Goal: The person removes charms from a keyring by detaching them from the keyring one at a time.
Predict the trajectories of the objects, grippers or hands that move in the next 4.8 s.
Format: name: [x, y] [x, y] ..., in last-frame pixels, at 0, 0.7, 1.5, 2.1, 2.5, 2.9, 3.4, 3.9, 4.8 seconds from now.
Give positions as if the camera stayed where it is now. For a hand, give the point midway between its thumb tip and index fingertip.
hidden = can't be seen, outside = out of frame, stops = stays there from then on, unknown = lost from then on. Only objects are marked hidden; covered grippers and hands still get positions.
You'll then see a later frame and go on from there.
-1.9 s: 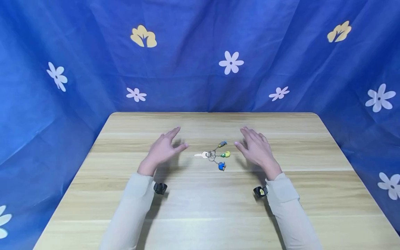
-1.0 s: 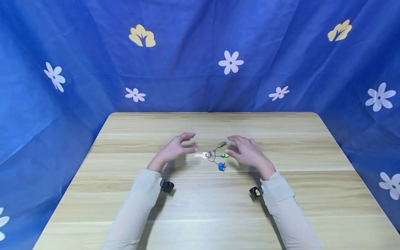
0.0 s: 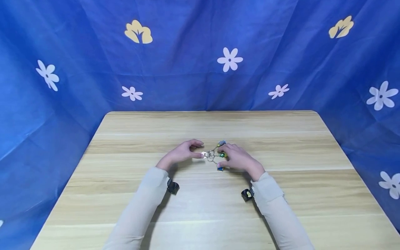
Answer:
left hand: [193, 150] [197, 154] [198, 157] [197, 159] [198, 159] [199, 158] [198, 154] [199, 151] [200, 150]
right hand: [207, 158] [207, 160] [207, 161] [209, 164] [208, 163] [208, 160] [208, 156] [209, 152] [206, 148]

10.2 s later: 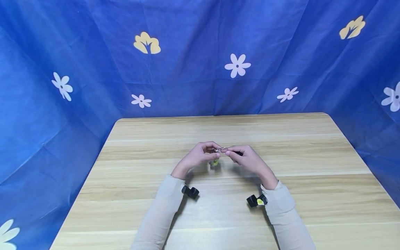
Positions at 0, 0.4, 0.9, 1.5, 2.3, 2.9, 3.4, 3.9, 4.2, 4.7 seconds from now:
right hand: [214, 153] [214, 153] [213, 156] [214, 156] [216, 158] [213, 164] stops

